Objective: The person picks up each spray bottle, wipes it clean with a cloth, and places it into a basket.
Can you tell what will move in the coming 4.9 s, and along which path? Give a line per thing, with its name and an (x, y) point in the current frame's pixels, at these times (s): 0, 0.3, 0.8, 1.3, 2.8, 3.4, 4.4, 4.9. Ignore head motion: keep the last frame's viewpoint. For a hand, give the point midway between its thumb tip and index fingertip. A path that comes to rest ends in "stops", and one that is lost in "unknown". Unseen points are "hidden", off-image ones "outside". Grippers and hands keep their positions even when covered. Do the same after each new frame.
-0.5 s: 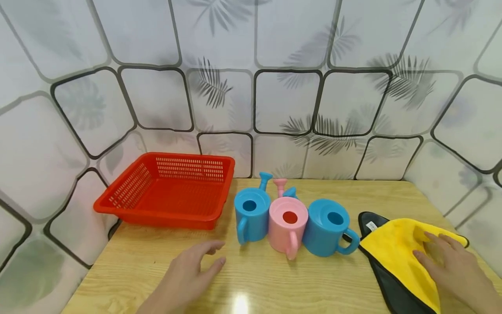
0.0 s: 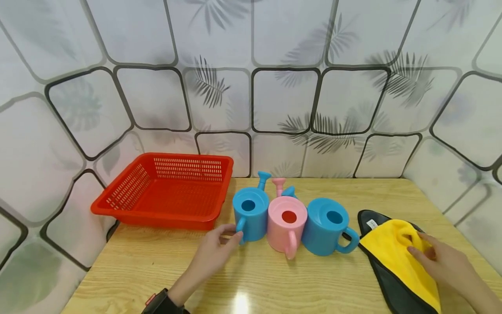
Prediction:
blue watering can: (250, 214) (249, 215) (245, 220) (249, 236) (266, 238) (265, 240) (270, 243) (270, 237)
pink watering can: (286, 224) (286, 224) (286, 224) (289, 221) (275, 190) stops
blue watering can: (325, 227) (325, 227) (320, 218) (301, 187) (300, 179) stops
yellow and black cloth: (398, 257) (396, 262) (343, 263) (337, 240) (344, 207) (328, 249) (306, 262) (307, 263)
left hand: (241, 230) (243, 230) (236, 235) (235, 251) (249, 241) (247, 244) (256, 246) (253, 240)
right hand: (413, 241) (409, 248) (334, 241) (332, 217) (367, 192) (329, 221) (290, 238) (282, 242)

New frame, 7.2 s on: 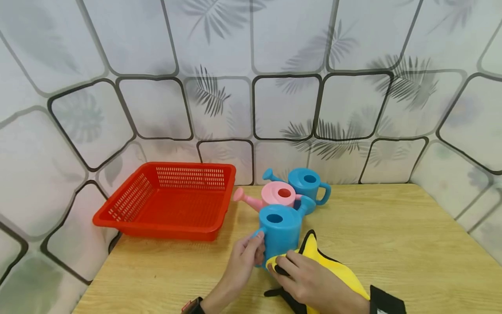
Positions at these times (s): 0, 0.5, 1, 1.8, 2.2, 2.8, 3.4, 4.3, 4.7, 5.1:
blue watering can: (280, 234) (278, 234) (279, 239) (279, 248) (279, 249) (275, 248) (276, 236) (274, 231) (275, 233) (276, 239)
yellow and black cloth: (318, 268) (318, 267) (310, 279) (304, 276) (304, 277) (298, 276) (304, 279) (305, 286) (301, 287) (299, 279)
left hand: (260, 242) (255, 238) (255, 242) (258, 247) (259, 248) (256, 248) (251, 239) (246, 234) (248, 235) (250, 239)
right hand: (274, 277) (274, 284) (280, 269) (286, 255) (286, 257) (282, 258) (276, 274) (277, 279) (279, 275) (281, 261)

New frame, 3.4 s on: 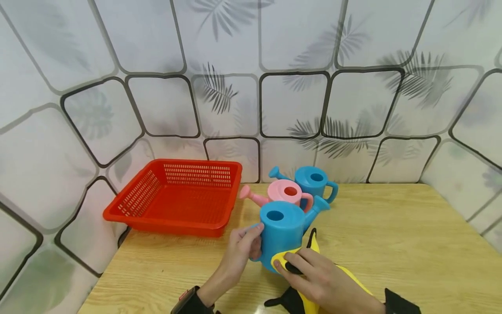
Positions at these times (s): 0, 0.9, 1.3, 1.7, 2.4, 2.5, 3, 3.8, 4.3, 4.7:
yellow and black cloth: (310, 277) (310, 284) (307, 285) (304, 277) (307, 270) (307, 270) (308, 270) (326, 231) (317, 257) (313, 256)
right hand: (281, 272) (283, 277) (284, 273) (286, 259) (292, 248) (292, 246) (295, 245) (307, 228) (293, 244) (290, 242)

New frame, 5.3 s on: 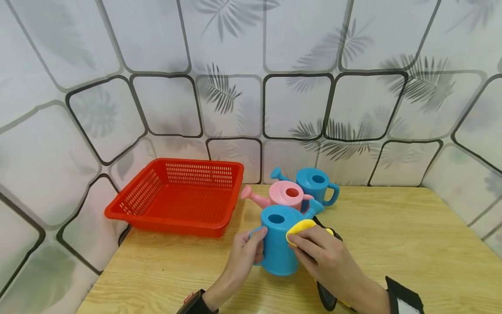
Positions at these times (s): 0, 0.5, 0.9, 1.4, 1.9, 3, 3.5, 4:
left hand: (260, 239) (259, 238) (253, 234) (249, 232) (249, 232) (253, 240) stops
right hand: (290, 246) (285, 263) (284, 276) (284, 280) (285, 276) (295, 250) (300, 246) (298, 250)

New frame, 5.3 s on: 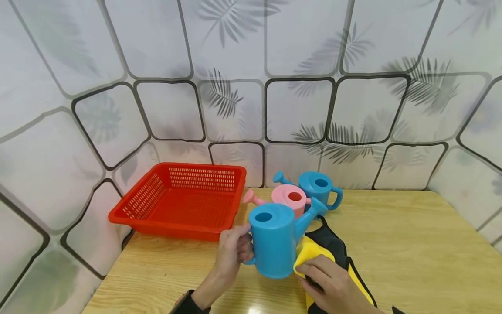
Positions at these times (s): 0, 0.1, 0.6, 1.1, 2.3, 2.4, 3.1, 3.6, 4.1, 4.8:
blue watering can: (274, 240) (275, 242) (278, 248) (280, 251) (279, 247) (278, 246) (273, 242) (276, 249) (280, 254) (281, 257)
yellow and black cloth: (324, 258) (324, 258) (321, 263) (319, 267) (321, 263) (321, 263) (323, 260) (321, 265) (322, 272) (327, 272)
left hand: (244, 237) (245, 238) (250, 244) (253, 248) (251, 244) (249, 243) (243, 241) (246, 245) (250, 249) (251, 252)
right hand: (297, 278) (297, 277) (298, 262) (307, 249) (303, 257) (302, 259) (296, 270) (301, 262) (312, 248) (321, 242)

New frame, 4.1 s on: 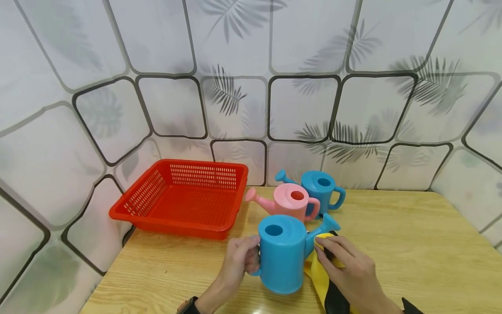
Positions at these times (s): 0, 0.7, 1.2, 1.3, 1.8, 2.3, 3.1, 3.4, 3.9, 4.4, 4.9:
blue watering can: (282, 254) (284, 257) (285, 258) (285, 258) (285, 257) (284, 249) (279, 233) stops
yellow and black cloth: (325, 273) (330, 273) (329, 276) (328, 276) (326, 272) (327, 265) (322, 265) (322, 265) (323, 261) (325, 265) (326, 266)
left hand: (252, 248) (253, 251) (255, 252) (255, 252) (257, 253) (256, 248) (245, 238) stops
right hand: (315, 249) (325, 243) (319, 249) (318, 250) (312, 256) (310, 254) (313, 253) (312, 253) (305, 261) (290, 280) (287, 284)

